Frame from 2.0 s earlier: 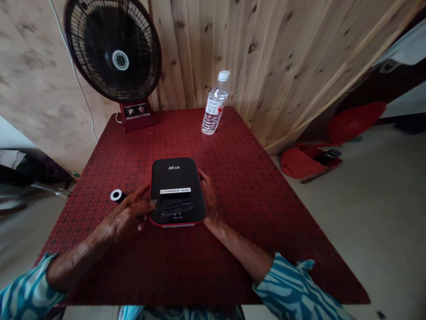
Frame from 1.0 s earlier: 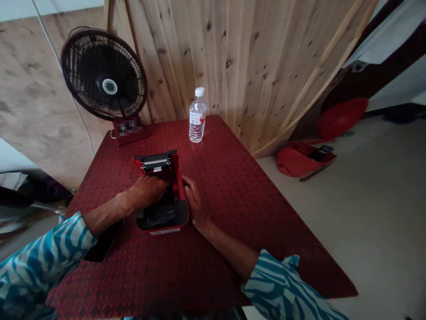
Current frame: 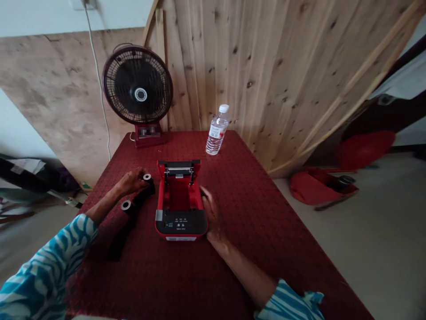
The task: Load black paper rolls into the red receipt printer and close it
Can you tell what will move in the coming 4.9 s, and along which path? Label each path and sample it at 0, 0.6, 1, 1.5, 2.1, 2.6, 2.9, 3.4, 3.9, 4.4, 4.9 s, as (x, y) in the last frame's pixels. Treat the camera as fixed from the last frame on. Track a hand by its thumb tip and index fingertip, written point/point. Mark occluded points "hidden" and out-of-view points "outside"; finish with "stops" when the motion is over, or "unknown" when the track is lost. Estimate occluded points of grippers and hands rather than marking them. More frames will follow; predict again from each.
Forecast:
black paper roll: (128, 209) (128, 209) (149, 200) (178, 196) (180, 200) stops
left hand: (149, 184)/(147, 178) (129, 214)/(131, 203) (145, 212)/(146, 194) (176, 195)/(182, 192) (177, 218)/(181, 210) (176, 232)/(184, 229) (174, 235)/(184, 228) (163, 194)/(159, 184) (162, 197)/(158, 185) (162, 209)/(161, 188) (162, 210)/(161, 187)
right hand: (204, 196)/(198, 187) (204, 196)/(198, 187) (204, 196)/(197, 186) (204, 195)/(197, 184) (204, 194)/(197, 184) (208, 178)/(202, 169) (206, 165)/(193, 171) (200, 190)/(198, 181) (204, 192)/(199, 181) stops

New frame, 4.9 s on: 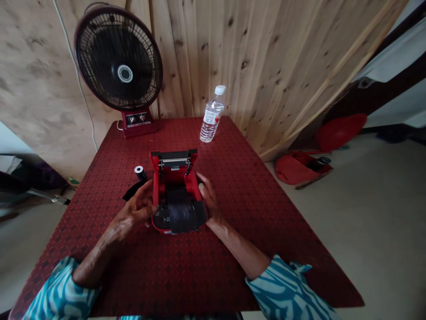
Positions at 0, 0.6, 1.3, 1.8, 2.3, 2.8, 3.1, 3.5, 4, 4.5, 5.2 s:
black paper roll: (140, 174) (140, 174) (140, 174) (140, 174) (140, 174) (138, 172) (137, 202) (139, 195) (168, 192) (174, 188) (175, 191)
black paper roll: (176, 194) (178, 193) (177, 188) (140, 174) (118, 182) stops
left hand: (158, 205)/(155, 181) (174, 189)/(179, 187) (175, 191)/(181, 183) (138, 179)/(140, 162) (122, 183)/(118, 174) (137, 172)/(137, 168) (136, 203)/(132, 197) (138, 194)/(133, 192) (170, 198)/(166, 182) (174, 191)/(175, 184) (172, 214)/(176, 206)

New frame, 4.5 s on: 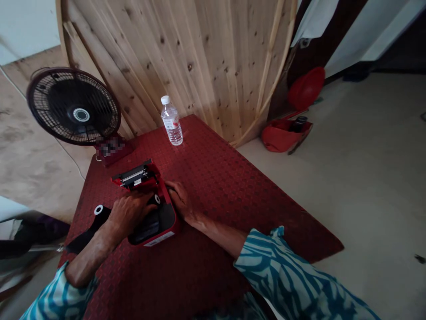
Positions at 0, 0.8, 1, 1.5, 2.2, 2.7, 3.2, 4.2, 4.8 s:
left hand: (151, 204)/(152, 197) (143, 227)/(147, 218) (143, 229)/(150, 226) (147, 247)/(153, 235) (132, 245)/(129, 224) (127, 238)/(134, 222) (131, 223)/(133, 211) (133, 222)/(136, 200) (132, 223)/(134, 202)
right hand: (170, 189)/(161, 183) (170, 190)/(162, 184) (169, 189)/(161, 184) (164, 169)/(162, 160) (167, 196)/(162, 191) (169, 197)/(165, 187) (177, 199)/(171, 187) (178, 198)/(171, 188) (175, 200)/(168, 190)

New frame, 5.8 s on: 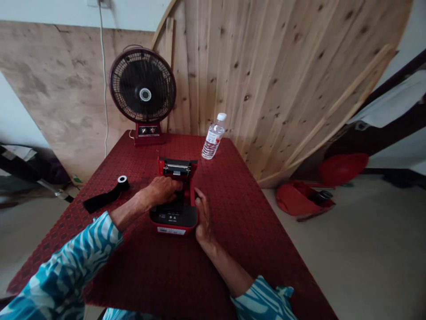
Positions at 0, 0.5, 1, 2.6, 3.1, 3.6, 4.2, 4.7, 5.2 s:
black paper roll: (176, 196) (143, 161) (148, 171) stops
black paper roll: (123, 183) (123, 183) hidden hidden (177, 189) stops
left hand: (173, 195)/(181, 193) (143, 164)/(146, 154) (148, 174)/(149, 166) unknown
right hand: (199, 199)/(194, 189) (199, 198)/(194, 189) (199, 198)/(194, 189) (196, 198)/(193, 189) (198, 196)/(193, 187) (198, 195)/(193, 186) (197, 196)/(193, 187) (198, 195)/(194, 186) (208, 181)/(204, 172)

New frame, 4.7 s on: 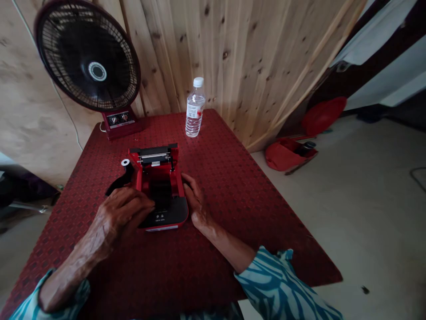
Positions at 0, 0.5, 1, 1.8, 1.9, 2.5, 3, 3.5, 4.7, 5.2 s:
black paper roll: (160, 190) (160, 190) (160, 190) (160, 190) (160, 190) (160, 190) (160, 190) (161, 190) (74, 154) (114, 160)
left hand: (150, 207)/(155, 206) (148, 221)/(157, 220) (150, 224)/(157, 224) (133, 206)/(145, 193) (133, 206)/(145, 195) (138, 204)/(138, 180) (138, 204)/(139, 179) (148, 194)/(155, 187) (91, 150)/(89, 150) (116, 163)/(112, 159)
right hand: (185, 184)/(180, 175) (191, 167)/(187, 157) (185, 148)/(173, 146) (181, 181)/(179, 170) (181, 182)/(178, 171) (185, 180)/(181, 172) stops

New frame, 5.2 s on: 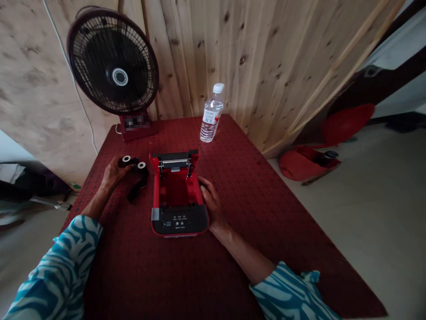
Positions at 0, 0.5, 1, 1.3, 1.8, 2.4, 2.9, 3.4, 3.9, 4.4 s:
black paper roll: (143, 170) (142, 171) (133, 179) (123, 189) (177, 189) (177, 193) (182, 198) (182, 198) hidden hidden
left hand: (130, 165)/(126, 161) (135, 169)/(142, 167) unknown
right hand: (201, 187)/(195, 179) (201, 187)/(195, 179) (200, 187)/(195, 178) (200, 186)/(195, 178) (200, 186)/(194, 178) (200, 186)/(194, 178) (200, 187)/(194, 178) (203, 178)/(198, 168) (201, 175)/(192, 180) (199, 185)/(195, 177)

